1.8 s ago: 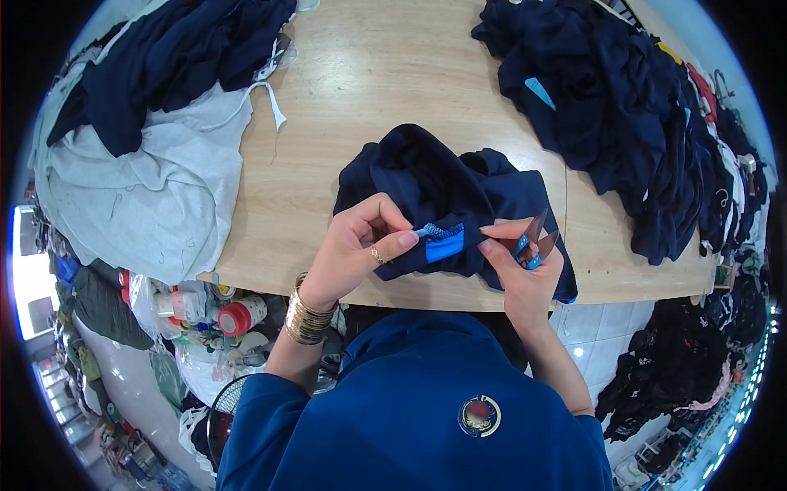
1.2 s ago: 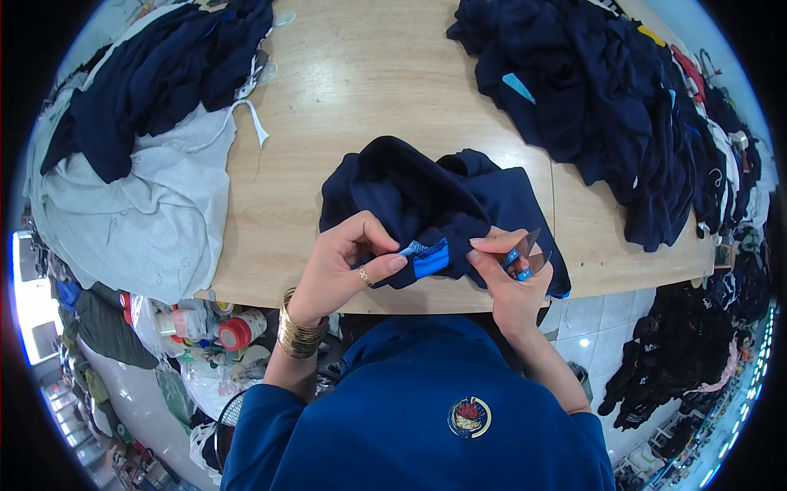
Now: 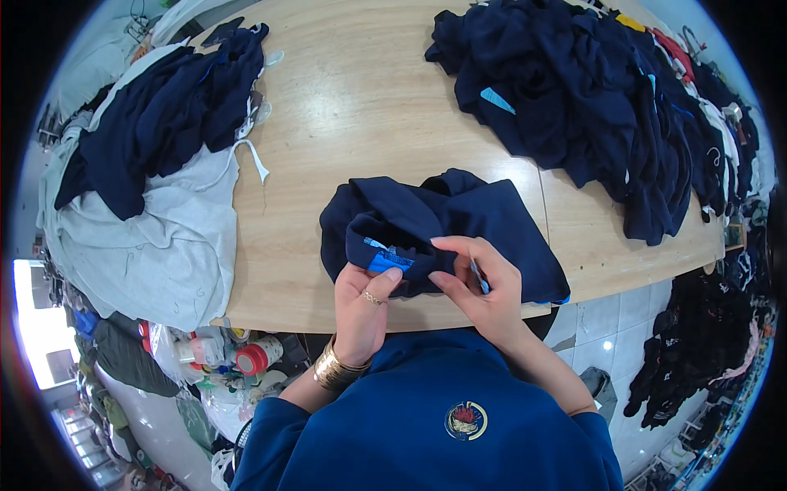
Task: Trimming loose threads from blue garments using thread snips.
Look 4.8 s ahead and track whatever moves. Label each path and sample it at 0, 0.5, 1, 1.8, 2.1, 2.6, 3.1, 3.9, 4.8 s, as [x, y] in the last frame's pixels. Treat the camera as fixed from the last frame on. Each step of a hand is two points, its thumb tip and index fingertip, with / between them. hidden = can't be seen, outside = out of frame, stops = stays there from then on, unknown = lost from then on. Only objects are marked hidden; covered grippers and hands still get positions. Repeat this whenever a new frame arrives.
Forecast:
navy shorts with light blue stripes: [437, 227] [430, 229] [430, 233] [413, 243] [396, 238] [422, 244] [434, 252] [423, 226] [482, 260]
blue thread snips: [478, 275] [458, 274] [460, 276] [545, 236] [541, 230] [534, 219] [543, 270] [594, 173] [668, 216]
left hand: [393, 267]/[389, 245] [410, 274]/[386, 233] [417, 279]/[392, 237] [425, 287]/[419, 290] [424, 290]/[419, 300] [365, 221]/[343, 191] [359, 296]/[356, 271] [285, 177]/[287, 157] [351, 224]/[368, 169]
right hand: [437, 278]/[443, 257] [443, 289]/[460, 260] [446, 289]/[470, 270] [526, 233]/[529, 233] [455, 236]/[460, 230] [508, 230]/[517, 219] [533, 270]/[530, 268] [560, 185]/[573, 185] [627, 222]/[631, 213]

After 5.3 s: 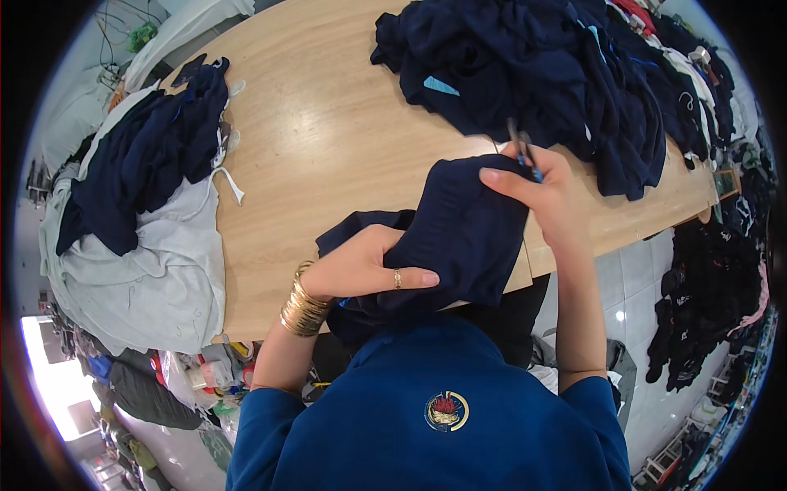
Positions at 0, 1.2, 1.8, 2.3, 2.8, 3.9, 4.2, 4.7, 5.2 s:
navy shorts with light blue stripes: [449, 245] [426, 232] [423, 230] [406, 257] [367, 208] [399, 238] stops
blue thread snips: [525, 155] [475, 250] [504, 236] [442, 283] [552, 218] [533, 201] [535, 204] [546, 207] [556, 205]
left hand: [432, 271]/[431, 254] [429, 249]/[426, 225] [426, 241]/[425, 229] [415, 330]/[388, 321] [268, 223]/[269, 203] [280, 231]/[302, 222] [277, 232]/[295, 222] [277, 234]/[298, 223] [283, 234]/[303, 224]
right hand: [486, 177]/[499, 176] [463, 264]/[484, 243] [480, 250]/[495, 223] [441, 319]/[423, 297] [519, 199]/[519, 183] [532, 186]/[526, 193] [534, 190]/[528, 198] [545, 195]/[537, 198] [553, 195]/[546, 200]

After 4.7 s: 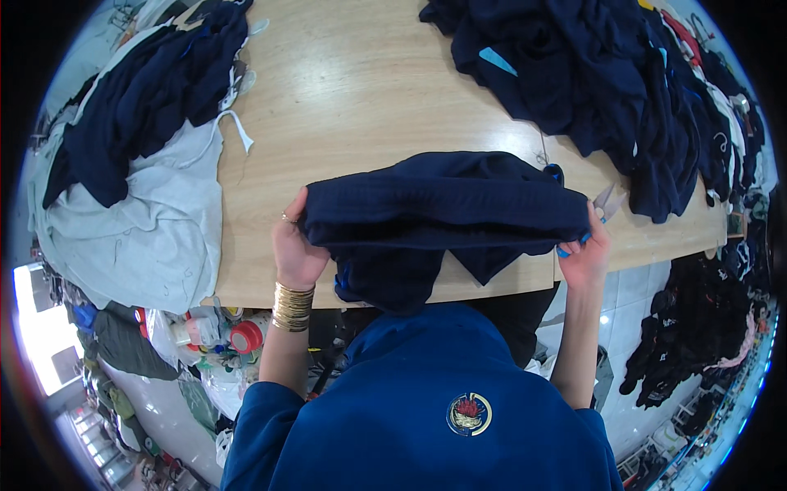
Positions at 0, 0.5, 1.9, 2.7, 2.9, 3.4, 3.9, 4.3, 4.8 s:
navy shorts with light blue stripes: [437, 221] [442, 223] [434, 168] [440, 166] [436, 163] [513, 259] [492, 191] [519, 177] [459, 184]
blue thread snips: [593, 218] [601, 218] [556, 188] [586, 230] [591, 202] stops
left hand: [292, 194]/[319, 185] [300, 196]/[326, 187] [410, 251]/[423, 220] [463, 236]/[454, 226] [471, 221]/[455, 221] [571, 416]/[556, 402] [453, 230]/[429, 165] [308, 156]/[321, 142] [449, 218]/[467, 189]
right hand: [590, 203]/[583, 205] [597, 205]/[590, 209] [552, 192]/[550, 175] [582, 235]/[596, 219] [568, 235]/[575, 220] [515, 293]/[509, 274] [472, 190]/[476, 134] [623, 236]/[621, 201] [457, 224]/[445, 204]

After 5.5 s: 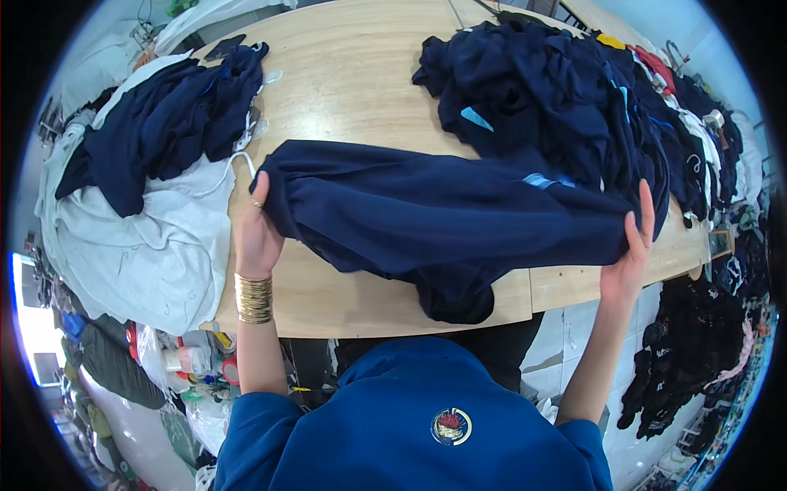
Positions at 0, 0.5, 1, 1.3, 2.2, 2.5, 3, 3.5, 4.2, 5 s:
navy shorts with light blue stripes: [449, 218] [432, 133] [409, 229] [420, 234] [428, 220] [428, 219] [431, 216] [419, 236] [402, 248] [416, 256]
left hand: [257, 175]/[283, 162] [218, 114]/[229, 94] [316, 224]/[311, 214] [351, 286]/[346, 265] [313, 220]/[312, 206] [321, 235]/[321, 231] [358, 233]/[354, 224] [329, 272]/[335, 264] [284, 223]/[311, 217] [332, 202]/[358, 199]
right hand: [633, 213]/[641, 183] [668, 157]/[676, 127] [549, 277]/[546, 261] [497, 326]/[502, 307] [552, 257]/[553, 249] [539, 250]/[540, 242] [528, 228]/[531, 227] [528, 232]/[528, 226] [493, 346]/[489, 342] [457, 178]/[464, 180]

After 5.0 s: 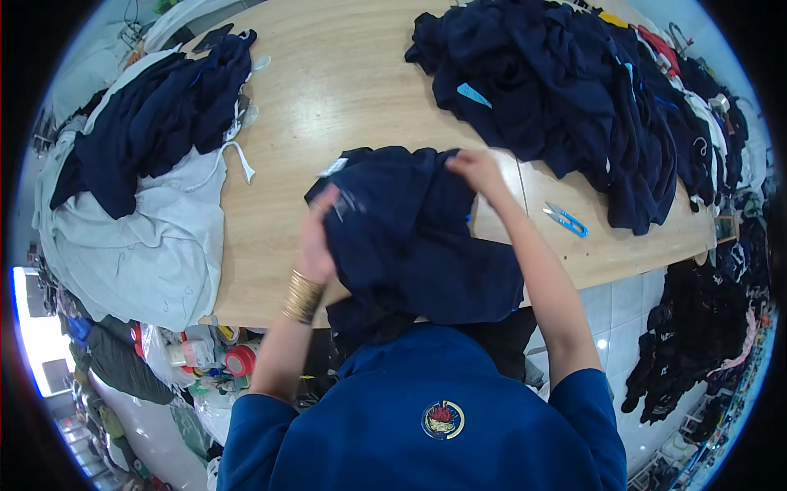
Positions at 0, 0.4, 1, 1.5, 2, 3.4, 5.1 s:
navy shorts with light blue stripes: [412, 239] [396, 92] [398, 189] [402, 185] [408, 185] [399, 194] [417, 206]
blue thread snips: [567, 221] [567, 221] [567, 221] [567, 221] [567, 221] [561, 227] [507, 254]
left hand: [320, 187]/[348, 183] [203, 167]/[215, 144] [325, 225]/[320, 209] [374, 198]/[365, 170] [384, 154]/[385, 155] [375, 230]/[365, 193] [387, 246]/[387, 224]
right hand: [452, 156]/[460, 157] [593, 152]/[595, 143] [527, 233]/[529, 229] [504, 213]/[515, 202] [514, 207]/[515, 217] [564, 231]/[568, 227] [506, 257]/[503, 237]

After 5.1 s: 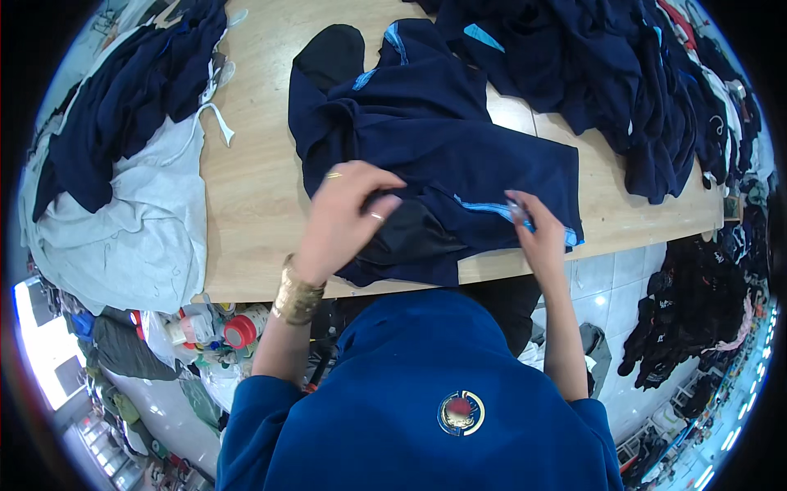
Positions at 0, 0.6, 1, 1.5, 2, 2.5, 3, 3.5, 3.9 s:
blue thread snips: [521, 216] [489, 230] [485, 213] [488, 233] [482, 226] [485, 222] [489, 221] [483, 222] [479, 216]
left hand: [388, 207]/[387, 182] [383, 165]/[386, 172] [448, 188]/[444, 184] [459, 190]/[452, 190] [459, 192]/[456, 190] [452, 198]/[449, 198] [448, 200]/[448, 197] [451, 192]/[447, 194] [454, 194]/[450, 196]
right hand: [519, 219]/[517, 197] [487, 234]/[489, 214] [474, 215]/[478, 204] [479, 231]/[481, 219] [470, 234]/[480, 217] [478, 228]/[482, 216] [479, 226]/[484, 214] [477, 227]/[482, 212] [474, 220]/[485, 212]

